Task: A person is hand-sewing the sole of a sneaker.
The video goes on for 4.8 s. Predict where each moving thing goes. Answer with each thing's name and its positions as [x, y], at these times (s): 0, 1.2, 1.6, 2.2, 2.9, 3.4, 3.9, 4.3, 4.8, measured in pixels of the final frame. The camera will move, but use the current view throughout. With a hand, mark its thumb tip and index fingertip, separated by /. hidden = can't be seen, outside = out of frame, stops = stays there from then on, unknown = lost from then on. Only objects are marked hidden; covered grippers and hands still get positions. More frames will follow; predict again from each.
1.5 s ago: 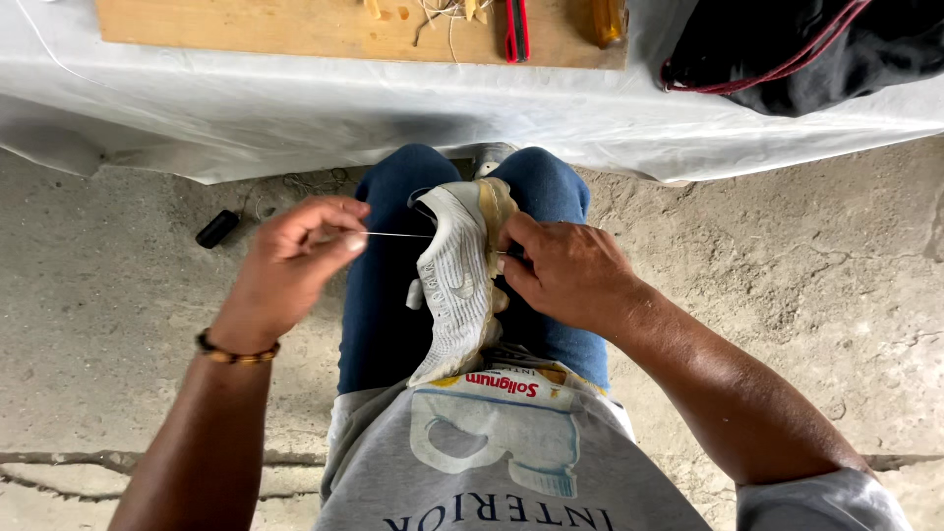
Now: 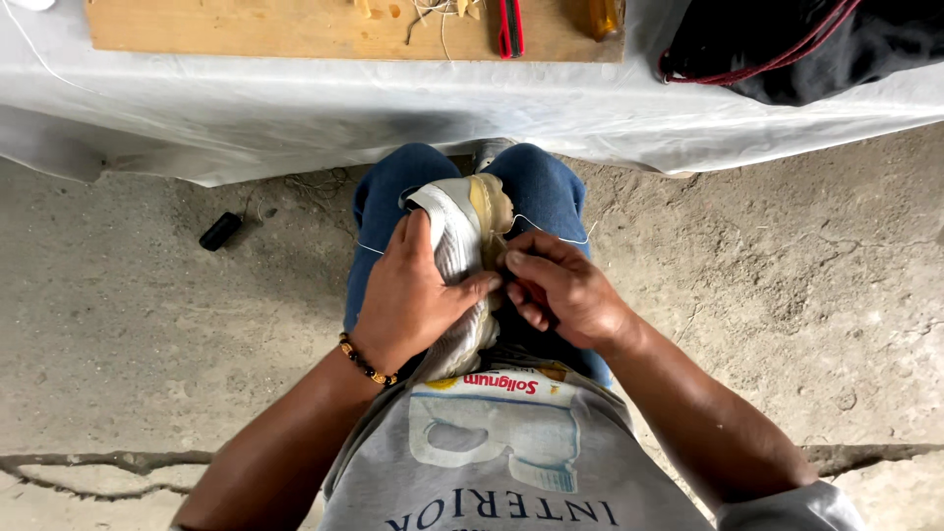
stitching awl with dark red handle: [531, 289] [532, 259] [539, 257] [557, 288] [539, 255] [537, 257] [536, 258] [623, 290] [542, 256]
white sewing thread: [549, 233] [385, 212] [501, 251] [534, 246] [504, 242] [507, 252] [509, 252] [547, 243] [506, 246]
left hand: [493, 280]/[436, 228] [306, 198]/[281, 169] [403, 243]/[401, 213] [401, 239]/[391, 243] [402, 237]/[386, 250] [404, 237]/[389, 248] [408, 240]/[392, 250] [404, 240]/[387, 252] [400, 248]/[400, 235]
right hand: [512, 255]/[503, 252] [515, 270]/[521, 248] [519, 257]/[511, 237] [573, 281]/[544, 281] [528, 257]/[525, 238] [537, 258]/[530, 243] [534, 259]/[529, 245] [642, 270]/[605, 266] [523, 255]/[527, 243]

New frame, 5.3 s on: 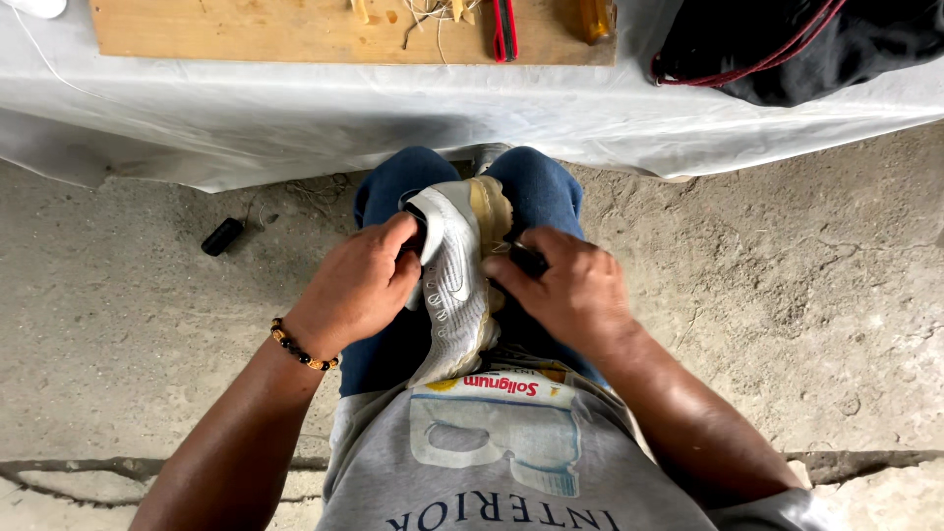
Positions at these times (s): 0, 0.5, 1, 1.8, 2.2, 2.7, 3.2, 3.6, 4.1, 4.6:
stitching awl with dark red handle: [525, 260] [511, 262] [587, 257] [545, 281] [533, 281] [515, 272] [516, 271] [514, 266] [512, 261] [508, 261]
white sewing thread: [504, 246] [496, 251] [508, 252] [538, 226] [538, 226] [538, 226] [538, 226] [538, 226] [538, 226] [392, 258]
left hand: [414, 256]/[415, 245] [397, 229]/[354, 246] [398, 222]/[380, 205] [467, 276]/[465, 262] [461, 280]/[461, 265] [461, 278]/[464, 262] [465, 279]/[467, 264] [460, 279]/[464, 263] [449, 258]/[432, 264] [404, 253]/[409, 233]
right hand: [490, 265]/[523, 248] [475, 266]/[519, 268] [535, 250]/[540, 244] [528, 282]/[511, 250] [521, 283]/[507, 257] [521, 272]/[501, 261] [513, 270]/[502, 264] [504, 278]/[509, 280] [501, 268]/[506, 255] [509, 261]/[510, 254]

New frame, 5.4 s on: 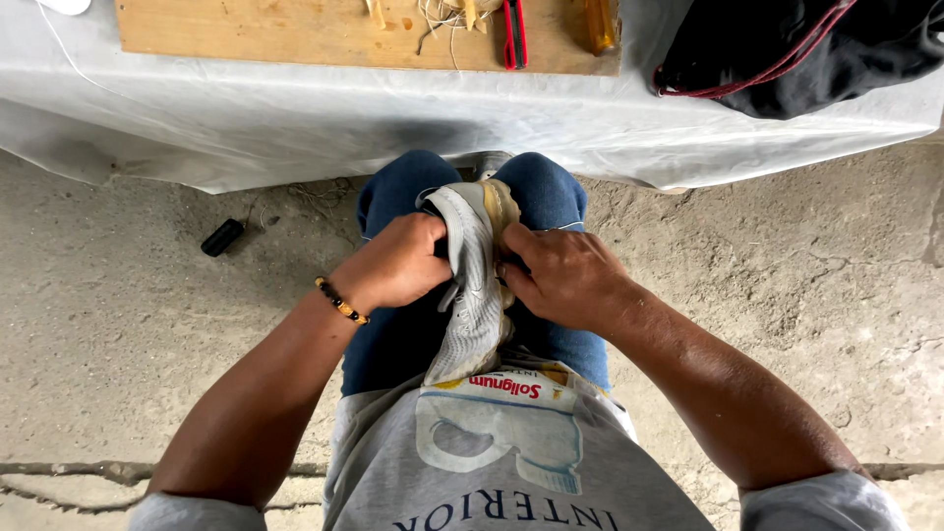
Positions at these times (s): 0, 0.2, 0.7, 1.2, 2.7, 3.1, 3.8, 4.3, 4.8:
stitching awl with dark red handle: [510, 260] [510, 259] [552, 252] [595, 280] [544, 258] [712, 257] [587, 303] [532, 268] [526, 271]
white sewing thread: [561, 227] [564, 226] [542, 234] [547, 236] [523, 256] [563, 242] [538, 267] [515, 256] [509, 262]
left hand: [462, 257]/[461, 254] [459, 267]/[459, 261] [457, 261]/[457, 261] [455, 276]/[461, 246] [366, 218]/[362, 184] [429, 264]/[437, 255] [429, 268]/[440, 247] [440, 261]/[417, 251] [404, 221]/[357, 239]
right hand: [506, 266]/[515, 256] [505, 271]/[516, 258] [505, 273]/[565, 242] [606, 244]/[581, 251] [539, 261]/[539, 246] [746, 239]/[707, 201] [592, 252]/[577, 285] [486, 277]/[535, 278] [492, 279]/[532, 284]

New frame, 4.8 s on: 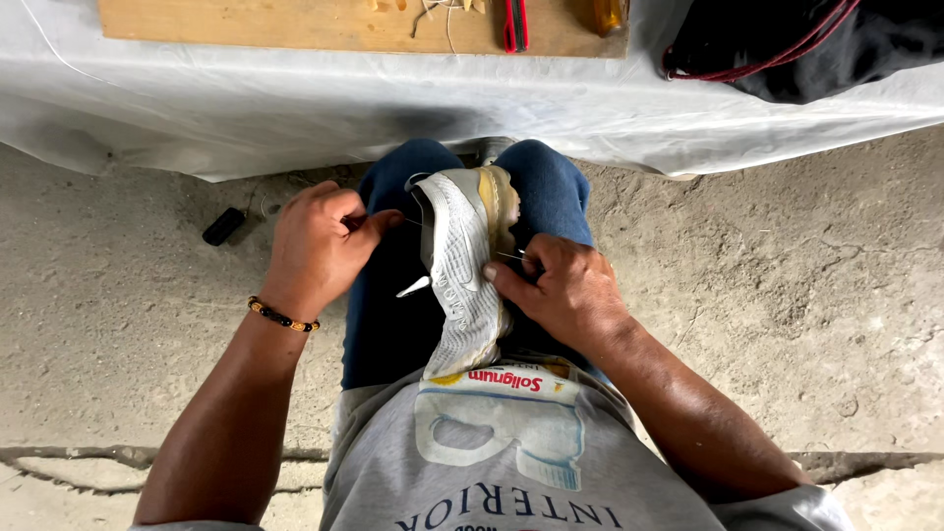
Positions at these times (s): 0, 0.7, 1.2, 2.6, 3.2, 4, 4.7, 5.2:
stitching awl with dark red handle: [525, 264] [556, 281] [535, 279] [516, 260] [520, 263] [517, 259] [544, 259] [546, 267]
white sewing thread: [507, 255] [553, 242] [553, 242] [553, 242] [571, 232] [548, 233] [527, 234] [527, 239]
left hand: [400, 213]/[350, 232] [481, 283]/[478, 267] [478, 274]/[476, 262] [467, 269]/[465, 270] [412, 254]/[412, 243] [454, 261]/[455, 255] [448, 260]/[447, 267] [453, 256]/[462, 241]
right hand: [490, 272]/[532, 278] [543, 287]/[526, 252] [528, 281]/[512, 260] [499, 268]/[504, 252] [514, 269]/[509, 251] [501, 267]/[515, 251] [502, 266]/[560, 254] [500, 289]/[551, 260]

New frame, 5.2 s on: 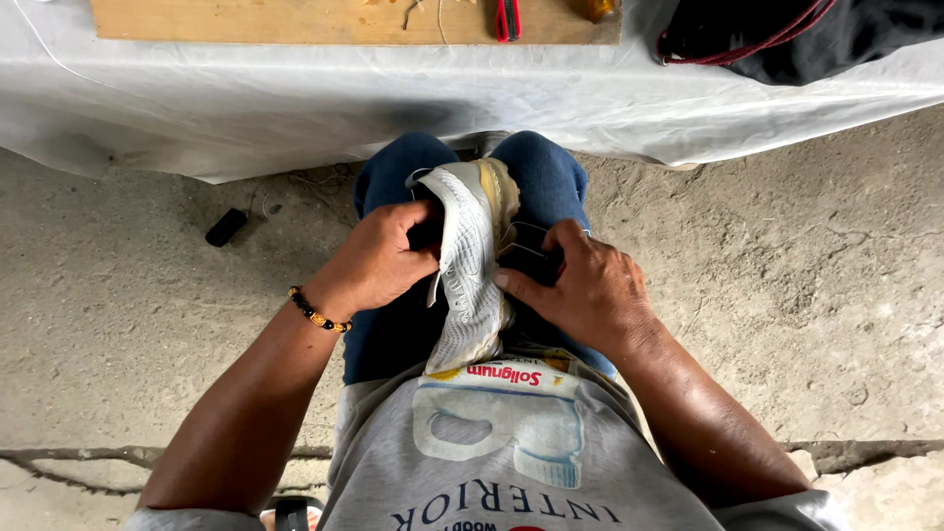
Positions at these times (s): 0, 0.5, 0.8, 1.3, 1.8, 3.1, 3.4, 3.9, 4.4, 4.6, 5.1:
stitching awl with dark red handle: [546, 258] [592, 263] [549, 260] [531, 269] [532, 239] [690, 257] [544, 250] [548, 255] [524, 264] [536, 263] [604, 288]
white sewing thread: [525, 230] [535, 233] [534, 223] [356, 190] [520, 228] [558, 228] [519, 242] [528, 246] [507, 256] [510, 252] [542, 241]
left hand: [451, 249]/[460, 234] [448, 274]/[438, 248] [454, 255]/[444, 247] [279, 164]/[264, 182] [427, 241]/[429, 228] [423, 243]/[396, 251] [411, 253]/[413, 262] [426, 252]/[427, 243] [401, 204]/[350, 219] [409, 208]/[371, 215] [482, 261]/[479, 245]
right hand: [499, 281]/[550, 251] [602, 229]/[583, 233] [510, 279]/[529, 254] [497, 282]/[517, 261] [534, 242]/[531, 230] [720, 205]/[684, 184] [529, 249]/[529, 226] [509, 267]/[534, 229] [489, 272]/[530, 279] [503, 272]/[530, 262] [599, 260]/[573, 233]

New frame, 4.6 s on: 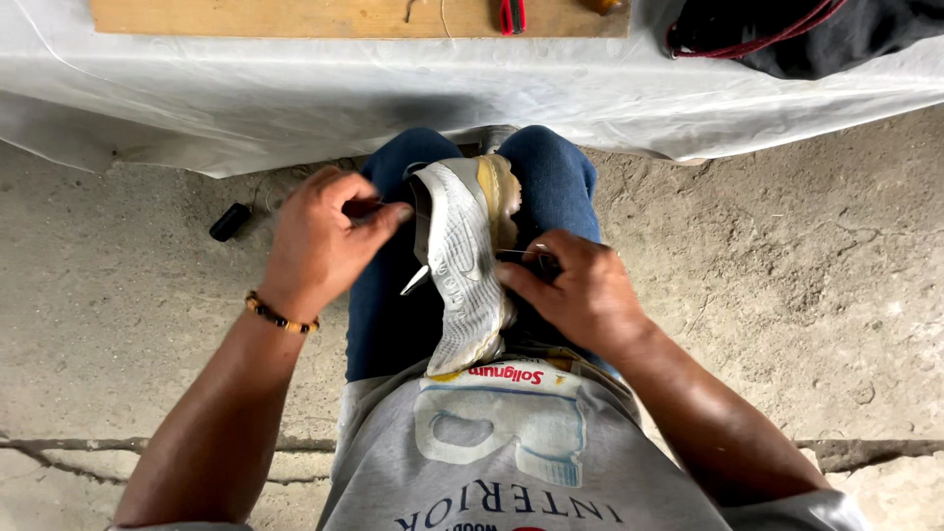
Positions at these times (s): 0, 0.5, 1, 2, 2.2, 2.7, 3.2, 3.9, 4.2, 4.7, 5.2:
white knit sneaker with tan sole: [468, 260] [470, 250] [477, 250] [478, 251] [476, 251] [502, 242] [504, 241] [492, 246] [480, 249] [472, 245] [467, 247]
stitching awl with dark red handle: [537, 261] [606, 287] [568, 273] [517, 257] [523, 257] [573, 233] [558, 234] [580, 234] [628, 225] [552, 245] [545, 234]
white sewing thread: [510, 251] [543, 240] [543, 240] [543, 240] [543, 240] [424, 229] [368, 203] [555, 220] [546, 224] [383, 194] [378, 203]
left hand: [409, 205]/[370, 212] [482, 260]/[479, 244] [496, 261]/[488, 244] [497, 270]/[489, 254] [502, 267]/[492, 253] [398, 232]/[400, 223] [472, 225]/[484, 216] [480, 254]/[484, 242] [489, 254]/[482, 211] [337, 193]/[333, 204] [327, 184]/[320, 161]
right hand: [504, 270]/[531, 260] [601, 260]/[575, 232] [548, 277]/[547, 242] [520, 255]/[532, 270] [510, 254]/[524, 261] [545, 239]/[562, 224] [553, 237]/[557, 228] [517, 245]/[593, 232] [584, 213]/[631, 221] [501, 270]/[538, 241] [537, 240]/[535, 224]

